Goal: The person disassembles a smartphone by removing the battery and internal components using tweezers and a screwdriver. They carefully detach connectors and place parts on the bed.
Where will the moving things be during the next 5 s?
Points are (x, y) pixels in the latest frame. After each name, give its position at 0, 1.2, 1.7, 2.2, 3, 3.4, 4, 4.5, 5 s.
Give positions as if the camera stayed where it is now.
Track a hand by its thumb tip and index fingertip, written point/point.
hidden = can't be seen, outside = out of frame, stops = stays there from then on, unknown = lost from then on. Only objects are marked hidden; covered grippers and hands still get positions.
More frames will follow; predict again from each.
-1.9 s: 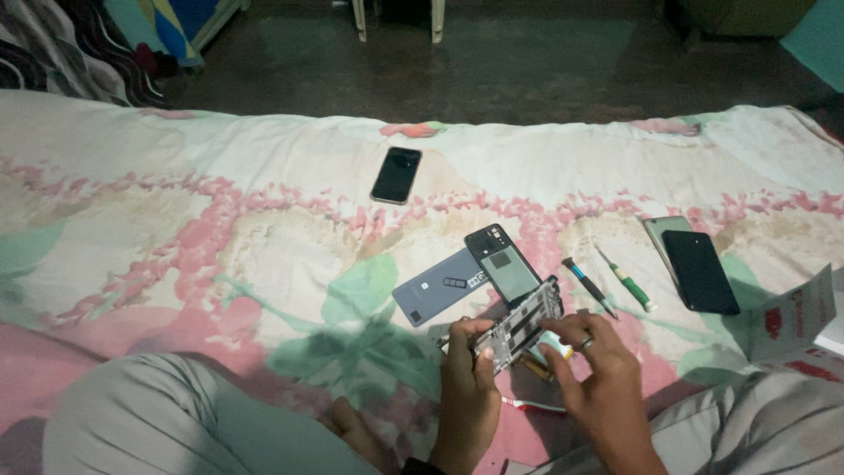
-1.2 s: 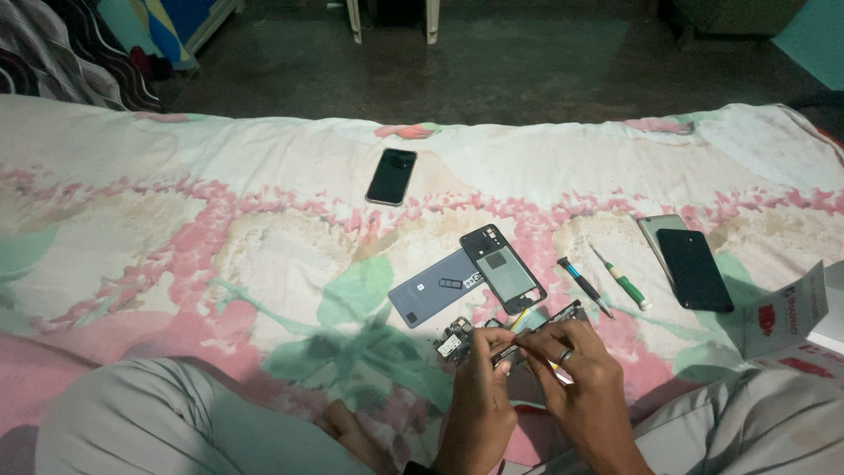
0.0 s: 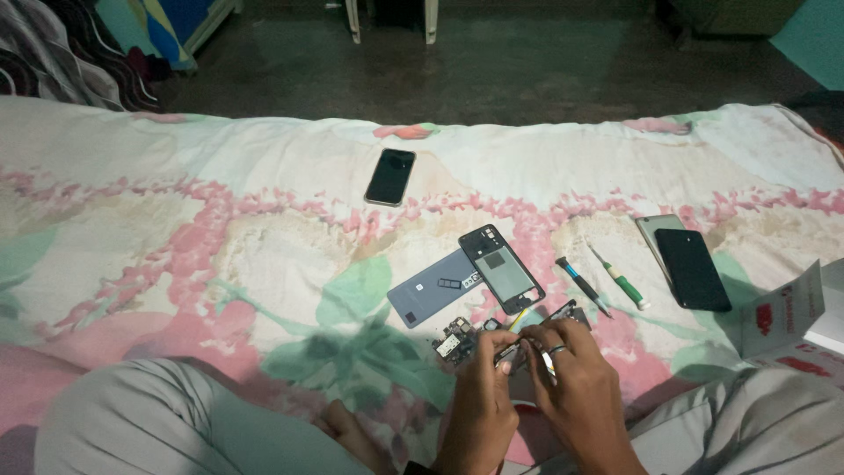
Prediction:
smartphone metal midframe: (534, 335) (504, 336) (501, 337) (502, 339) (468, 326) (464, 325) (461, 317) stops
left hand: (507, 364)/(511, 343) (474, 354)/(481, 333) (468, 351)/(472, 333) (470, 352)/(471, 333) (436, 349)/(433, 328) (440, 347)/(430, 329) (461, 344)/(435, 325) (460, 343)/(432, 319) (464, 345)/(440, 317)
right hand: (532, 354)/(530, 334) (563, 330)/(552, 333) (564, 329)/(552, 335) (571, 328)/(552, 332) (536, 355)/(537, 352) (524, 384)/(529, 378) (523, 399)/(531, 382) (515, 394)/(521, 381) (516, 365)/(523, 355)

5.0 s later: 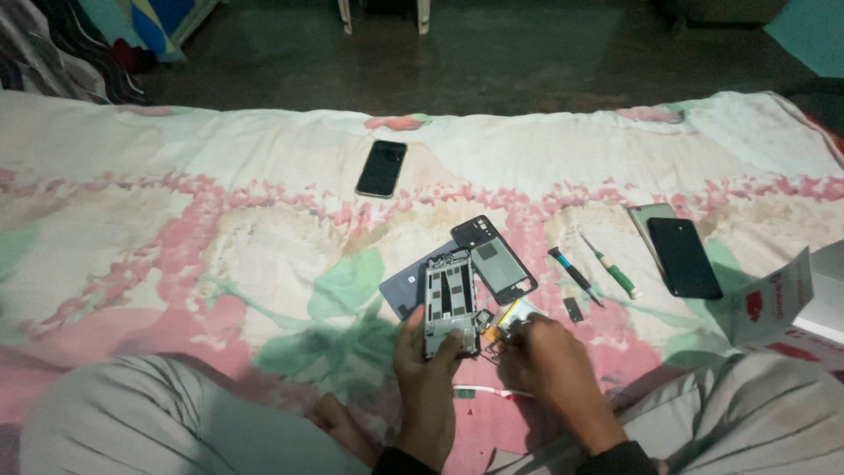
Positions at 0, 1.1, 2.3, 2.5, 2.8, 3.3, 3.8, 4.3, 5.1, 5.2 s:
smartphone metal midframe: (450, 305) (445, 310) (448, 320) (438, 330) (429, 329) (429, 330) (429, 329) (431, 332) (431, 339) (429, 340)
silver tweezers: hidden hidden (536, 308) (532, 312) (526, 320) (534, 326) (531, 331) (525, 328) (499, 332) (497, 332)
left hand: (454, 335)/(430, 308) (461, 337)/(438, 308) (473, 335)/(445, 303) (466, 335)/(443, 309) (451, 333)/(442, 316) (449, 331)/(437, 314) (450, 332)/(438, 313) (456, 339)/(459, 332) (458, 340)/(431, 302) (456, 338)/(436, 305)
right hand: (507, 354)/(514, 344) (543, 366)/(557, 362) (550, 330)/(548, 326) (545, 324)/(541, 319) (532, 330)/(530, 319) (535, 330)/(528, 324) (535, 334)/(526, 326) (528, 330)/(527, 325) (505, 341)/(505, 326) (503, 345)/(501, 327)

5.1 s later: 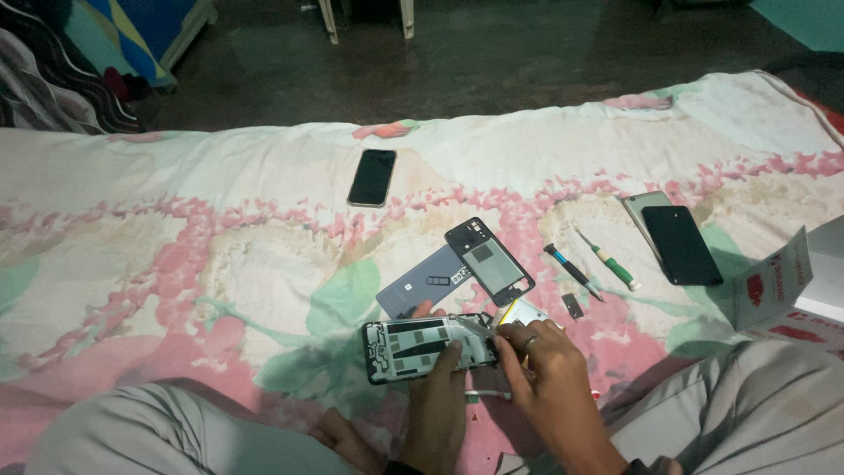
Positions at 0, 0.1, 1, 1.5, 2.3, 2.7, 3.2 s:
silver tweezers: (494, 336) (493, 336) (474, 352) (472, 350) (479, 347) (506, 334) (533, 321)
left hand: (455, 346)/(427, 310) (454, 345)/(432, 312) (452, 345)/(436, 320) (449, 346)/(439, 323) (449, 344)/(445, 323) (451, 337)/(446, 315) (448, 336)/(440, 318)
right hand: (502, 345)/(500, 330) (500, 349)/(496, 331) (482, 372)/(477, 345) (478, 369)/(473, 342) (482, 359)/(469, 334) (503, 339)/(502, 328) (533, 331)/(527, 313)

